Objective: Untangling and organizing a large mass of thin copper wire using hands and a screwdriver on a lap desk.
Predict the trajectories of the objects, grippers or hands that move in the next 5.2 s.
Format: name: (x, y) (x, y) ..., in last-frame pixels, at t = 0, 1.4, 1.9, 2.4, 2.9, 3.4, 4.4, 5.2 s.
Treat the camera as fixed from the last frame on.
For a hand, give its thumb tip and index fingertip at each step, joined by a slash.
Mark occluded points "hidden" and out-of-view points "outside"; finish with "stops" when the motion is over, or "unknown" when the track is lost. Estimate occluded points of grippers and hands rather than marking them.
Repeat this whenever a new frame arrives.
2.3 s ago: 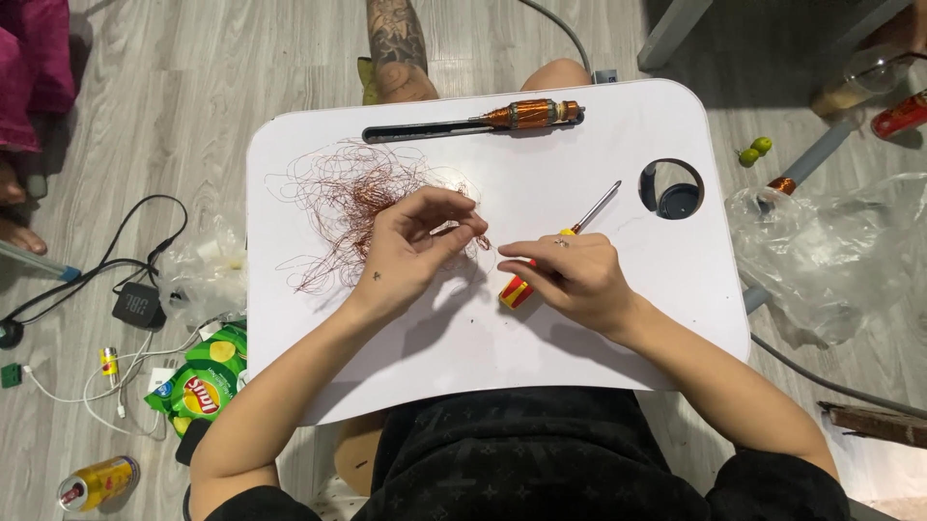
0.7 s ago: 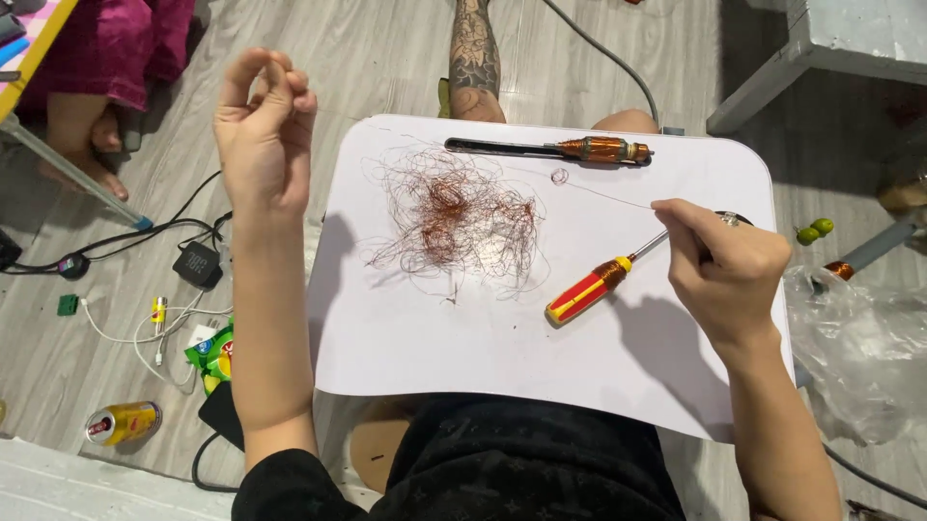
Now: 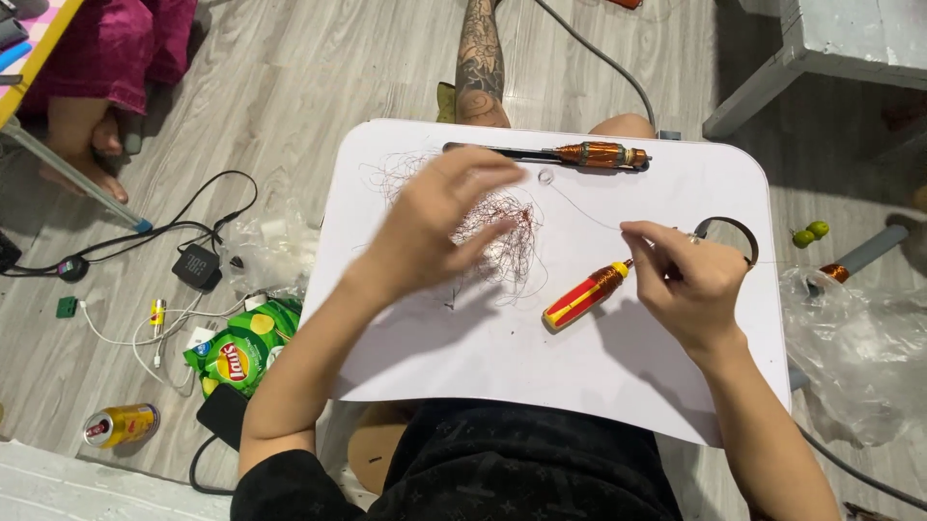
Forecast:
thin copper wire strand: (558, 188) (567, 260) (570, 273) (571, 276) (576, 277) (568, 276) (573, 275) (573, 270)
left hand: (505, 209)/(513, 164) (551, 259)/(562, 261) (556, 268)/(563, 271) (555, 272)/(569, 276) (556, 281)/(574, 283) (561, 272)/(570, 267) (575, 297)/(572, 274) (558, 274)/(559, 269)
right hand: (640, 228)/(627, 228) (583, 263)/(577, 265) (585, 267)/(581, 270) (580, 272)/(576, 275) (578, 273)/(574, 277) (575, 279)/(571, 279) (583, 274)/(585, 271) (594, 267)/(593, 264)

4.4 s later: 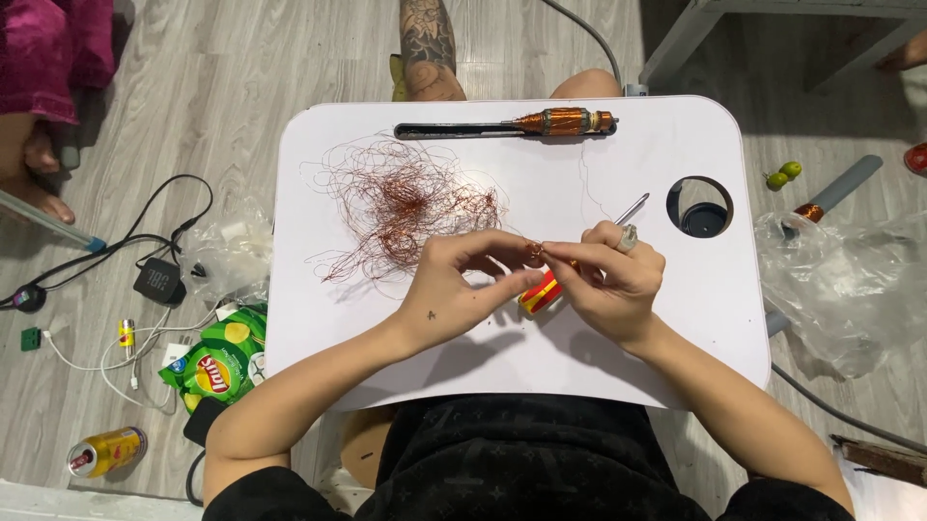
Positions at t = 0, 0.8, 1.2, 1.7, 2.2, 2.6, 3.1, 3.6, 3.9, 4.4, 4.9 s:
left hand: (538, 276)/(534, 253) (521, 253)/(521, 248) (511, 242)/(516, 238) (511, 241)/(524, 241) (524, 258)/(532, 255) (525, 259)/(537, 253) (524, 262)/(525, 246) (520, 264)/(518, 255) (526, 269)/(521, 264) (535, 281)/(533, 268) (525, 287)/(520, 290)
right hand: (546, 251)/(548, 247) (556, 242)/(554, 240) (549, 245)/(549, 246) (555, 240)/(553, 244) (557, 252)/(556, 253) (551, 249)/(548, 251) (546, 246)/(540, 248) (541, 259)/(540, 250) (539, 260)/(538, 258) (541, 263)/(541, 267) (550, 251)/(553, 255)

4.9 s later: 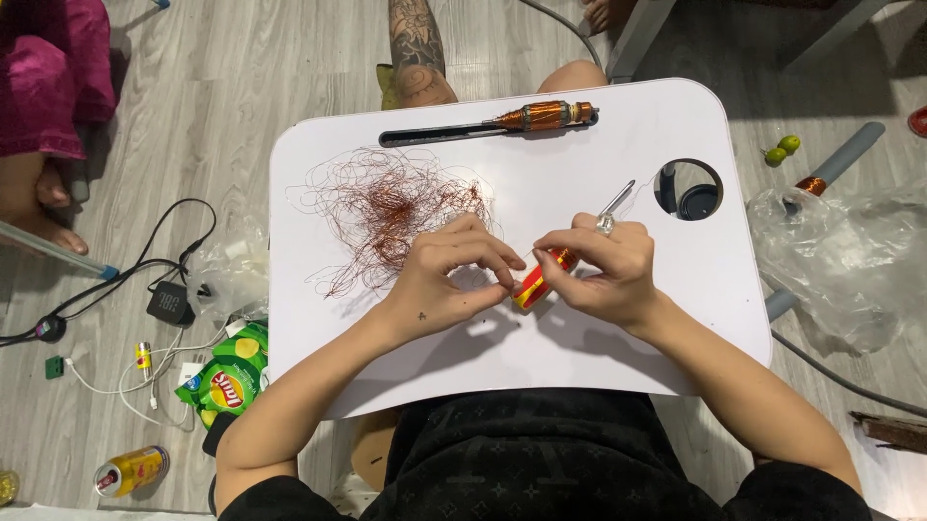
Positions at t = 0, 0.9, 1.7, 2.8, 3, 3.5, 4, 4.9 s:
thin copper wire strand: (527, 262) (526, 258) (520, 263) (524, 177) (528, 175) (492, 158) (531, 184) (618, 267)
left hand: (515, 283)/(510, 286) (510, 258)/(506, 254) (461, 230)/(462, 234) (314, 142)/(274, 204) (304, 145)/(281, 200) (214, 146)/(208, 202) (244, 171)/(217, 220) (253, 200)/(283, 170)
right hand: (537, 246)/(541, 249) (543, 249)/(546, 255) (585, 274)/(560, 282) (664, 164)/(703, 214) (685, 144)/(717, 206) (739, 130)/(753, 198) (684, 168)/(722, 227) (785, 205)/(833, 239)

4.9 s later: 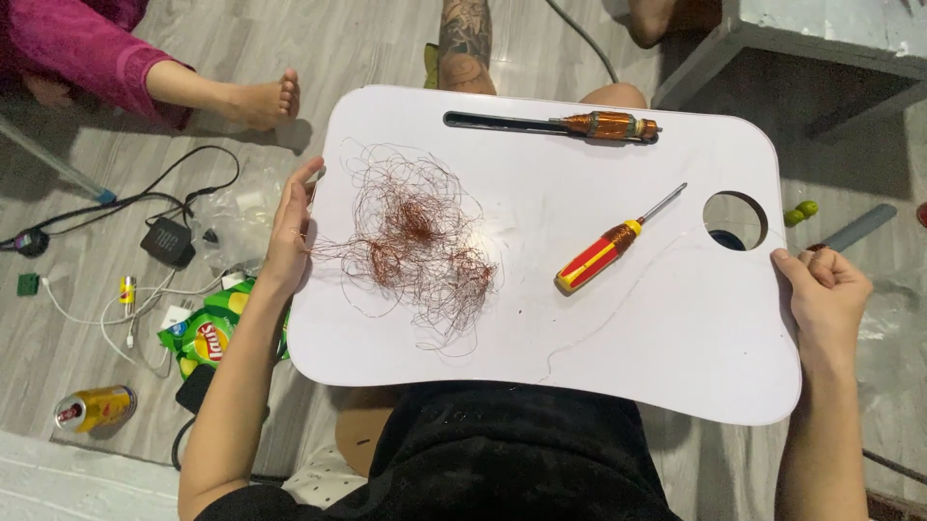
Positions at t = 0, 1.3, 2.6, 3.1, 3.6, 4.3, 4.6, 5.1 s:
thin copper wire strand: (623, 297) (609, 284) (578, 246) (573, 249) (579, 259) (568, 257) stops
white lap desk: (547, 246) (563, 263) stops
left hand: (293, 185)/(321, 161) (589, 264)/(606, 240) (556, 241)/(571, 235) (559, 247)/(568, 245) (568, 258)/(581, 258) (553, 255)/(562, 249) (557, 264)/(565, 260) (557, 261)/(567, 259)
right hand: (782, 257)/(824, 292) (627, 295)/(621, 298) (594, 247)/(589, 251) (576, 256)/(577, 253) (573, 264)/(575, 258) stops

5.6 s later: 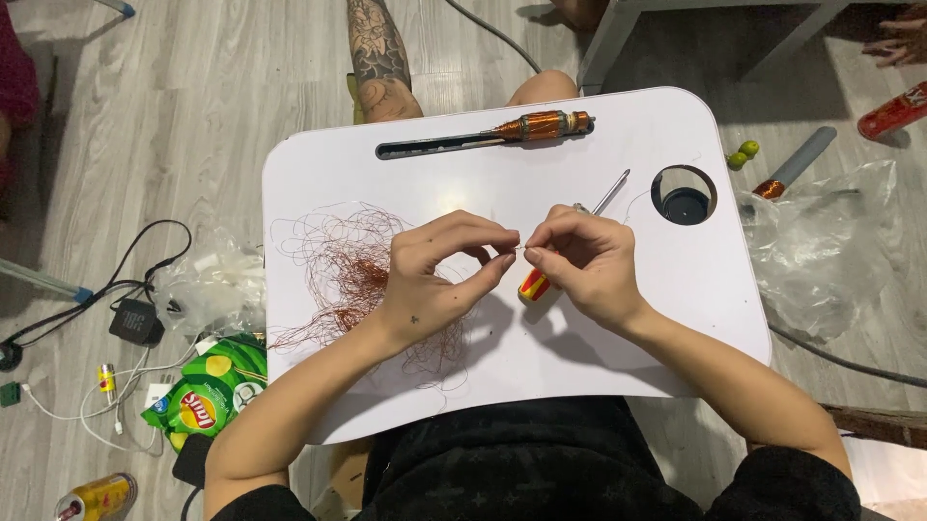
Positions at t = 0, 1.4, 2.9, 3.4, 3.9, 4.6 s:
thin copper wire strand: (521, 247) (511, 265) stops
left hand: (509, 254)/(515, 239) (501, 259)/(501, 263) (499, 261)/(504, 258) (502, 261)/(501, 259) (509, 265)/(509, 260) (508, 254)/(517, 256)
right hand: (529, 255)/(531, 250) (518, 262)/(519, 260) (530, 269)/(530, 266) (528, 275)/(532, 272) (526, 271)/(521, 272) (530, 283)/(520, 278)

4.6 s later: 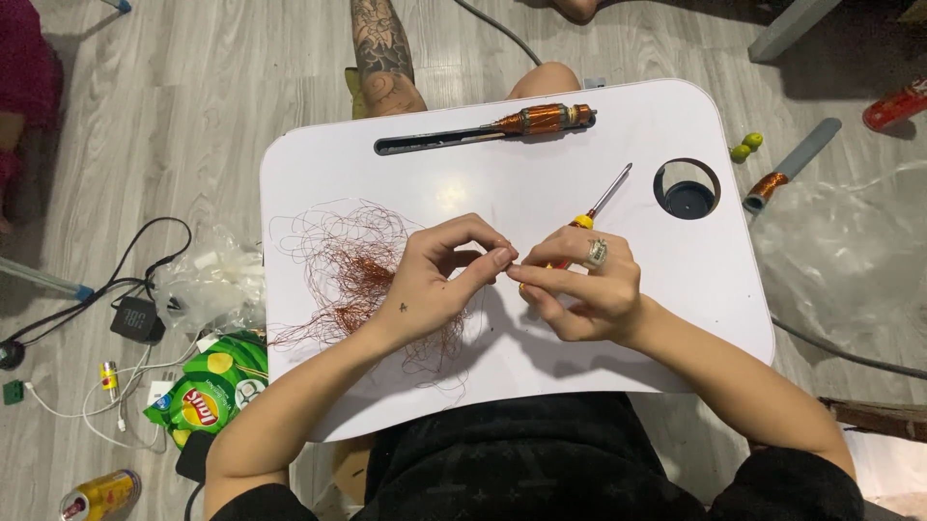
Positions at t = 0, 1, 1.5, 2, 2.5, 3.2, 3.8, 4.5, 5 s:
thin copper wire strand: (511, 266) (519, 268) (517, 264) (524, 268) (530, 269) (533, 261) (532, 258) (526, 271) (532, 263)
left hand: (505, 251)/(514, 253) (514, 254)/(512, 277) (510, 248)/(514, 273) (514, 258)/(517, 272) (521, 264)/(532, 278) (519, 266)/(527, 273) (517, 264)/(527, 268) (509, 267)/(515, 285) (511, 266)/(521, 271)
right hand: (528, 280)/(517, 275) (523, 275)/(532, 271) (529, 264)/(530, 265) (537, 260)/(537, 272) (534, 266)/(544, 269) (544, 258)/(547, 241) (542, 260)/(537, 253) (543, 256)/(542, 275) (547, 255)/(550, 264)

